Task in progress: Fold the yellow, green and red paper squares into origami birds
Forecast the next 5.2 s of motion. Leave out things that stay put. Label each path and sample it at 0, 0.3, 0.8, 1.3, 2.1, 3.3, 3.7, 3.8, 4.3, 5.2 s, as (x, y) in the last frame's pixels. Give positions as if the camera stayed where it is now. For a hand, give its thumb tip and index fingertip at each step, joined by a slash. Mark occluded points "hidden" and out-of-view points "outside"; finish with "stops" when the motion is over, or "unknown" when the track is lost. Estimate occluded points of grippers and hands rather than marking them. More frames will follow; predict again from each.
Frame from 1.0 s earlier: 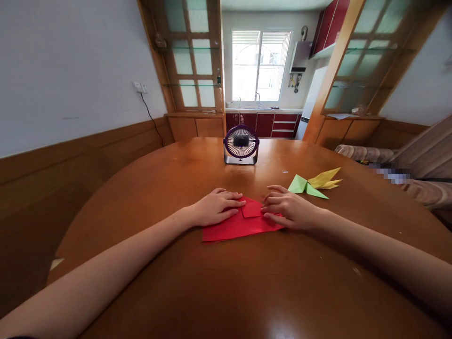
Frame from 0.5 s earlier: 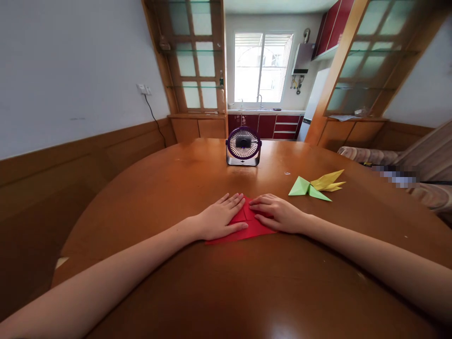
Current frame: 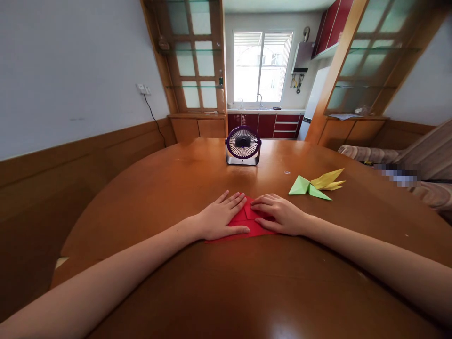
left hand: (248, 232)/(248, 201) (244, 216)/(245, 209) (245, 215)/(247, 215) (245, 216)/(246, 216) (243, 210)/(244, 201) (218, 205)/(216, 215) (218, 207)/(215, 215) (222, 203)/(223, 208) (246, 203)/(252, 194) (248, 215)/(255, 205)
right hand: (257, 221)/(249, 211) (257, 215)/(249, 206) (257, 214)/(247, 210) (257, 216)/(246, 209) (257, 222)/(245, 218) (258, 221)/(247, 218) (259, 220)/(247, 217) (259, 218)/(248, 214) (261, 218)/(252, 219) (279, 218)/(277, 223)

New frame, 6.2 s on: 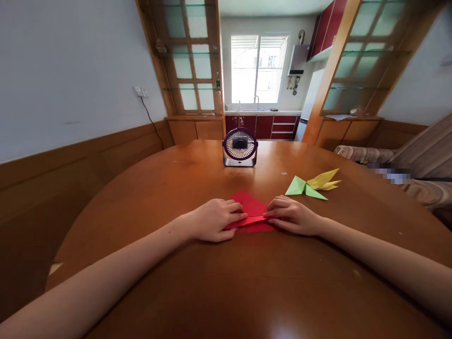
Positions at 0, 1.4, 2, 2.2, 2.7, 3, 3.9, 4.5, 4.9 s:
left hand: (236, 229)/(248, 221) (234, 223)/(236, 216) (238, 221)/(246, 217) (240, 222)/(243, 222) (238, 212)/(233, 213) (235, 209)/(243, 199) (243, 235)/(254, 215) (208, 220)/(220, 217) (215, 208)/(211, 218)
right hand: (271, 222)/(264, 221) (268, 215)/(273, 215) (269, 220)/(262, 217) (268, 216)/(266, 219) (265, 209)/(274, 214) (266, 209)/(266, 202) (271, 223)/(258, 220) (279, 218)/(278, 225) (276, 215)/(280, 224)

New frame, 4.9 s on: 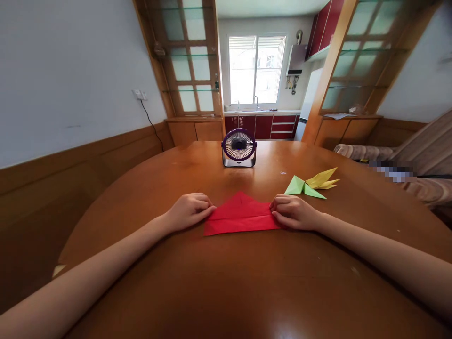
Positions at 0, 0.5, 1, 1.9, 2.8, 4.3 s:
red origami paper: (242, 215) (243, 214) (243, 214) (243, 205) (242, 200) (241, 200)
left hand: (215, 209)/(211, 218) (239, 211)/(237, 188) (237, 211)/(229, 202) (228, 203)/(236, 207) (252, 219)/(257, 209) (256, 228)/(269, 215)
right hand: (274, 214)/(278, 223) (274, 215)/(277, 221) (271, 214)/(265, 205) (269, 207)/(262, 208) (275, 217)/(263, 216) (270, 206)/(272, 208)

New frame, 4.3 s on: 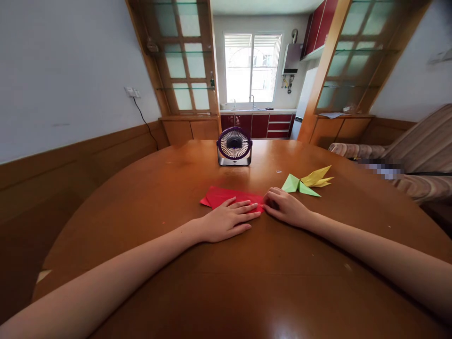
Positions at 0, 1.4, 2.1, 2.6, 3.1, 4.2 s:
left hand: (251, 228)/(263, 214) (241, 218)/(249, 208) (225, 207)/(227, 203) (225, 209)/(230, 208) (218, 229)/(226, 219) (224, 218)/(219, 212)
right hand: (265, 206)/(267, 207) (276, 212)/(272, 215) (255, 214)/(244, 209) (248, 207)/(242, 205) (248, 216)/(238, 215) (257, 195)/(249, 194)

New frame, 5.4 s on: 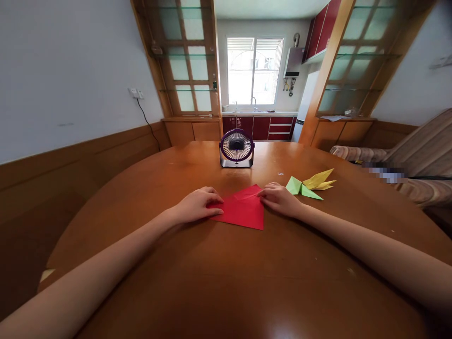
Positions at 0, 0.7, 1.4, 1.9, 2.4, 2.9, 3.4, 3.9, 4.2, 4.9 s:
left hand: (223, 212)/(225, 205) (220, 215)/(216, 205) (219, 213)/(213, 211) (216, 211)/(220, 215) (211, 217)/(209, 223) (243, 217)/(240, 203) (261, 219)/(251, 198) (252, 227)/(244, 202) (242, 230)/(239, 203) unknown
right hand: (261, 198)/(257, 201) (260, 193)/(258, 180) (261, 194)/(261, 194) (268, 195)/(258, 199) (272, 197)/(261, 198) (263, 199)/(259, 198) (259, 203)/(251, 201) (268, 198)/(259, 196) stops

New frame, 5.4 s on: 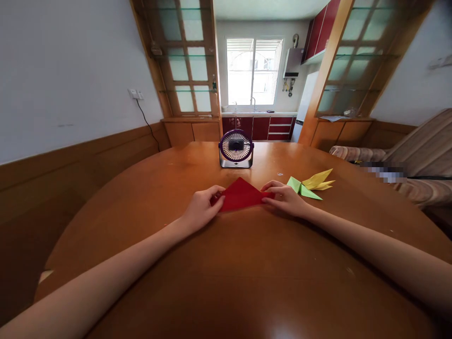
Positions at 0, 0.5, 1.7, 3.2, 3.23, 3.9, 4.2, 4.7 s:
red origami paper: (241, 196) (240, 202) (235, 200) (236, 200) (236, 200) (242, 207) (234, 218) (244, 221)
left hand: (225, 197)/(228, 196) (223, 204)/(224, 196) (254, 217)/(261, 208) (253, 216)/(257, 208) (253, 216)/(259, 206) (242, 206)/(250, 206) (233, 205)/(241, 208) (233, 225)/(243, 212)
right hand: (263, 199)/(262, 200) (260, 201)/(273, 205) (268, 204)/(256, 199) (275, 217)/(265, 213) (275, 217)/(265, 213) (267, 215)/(256, 209) (259, 208)/(252, 202) (249, 201)/(244, 196)

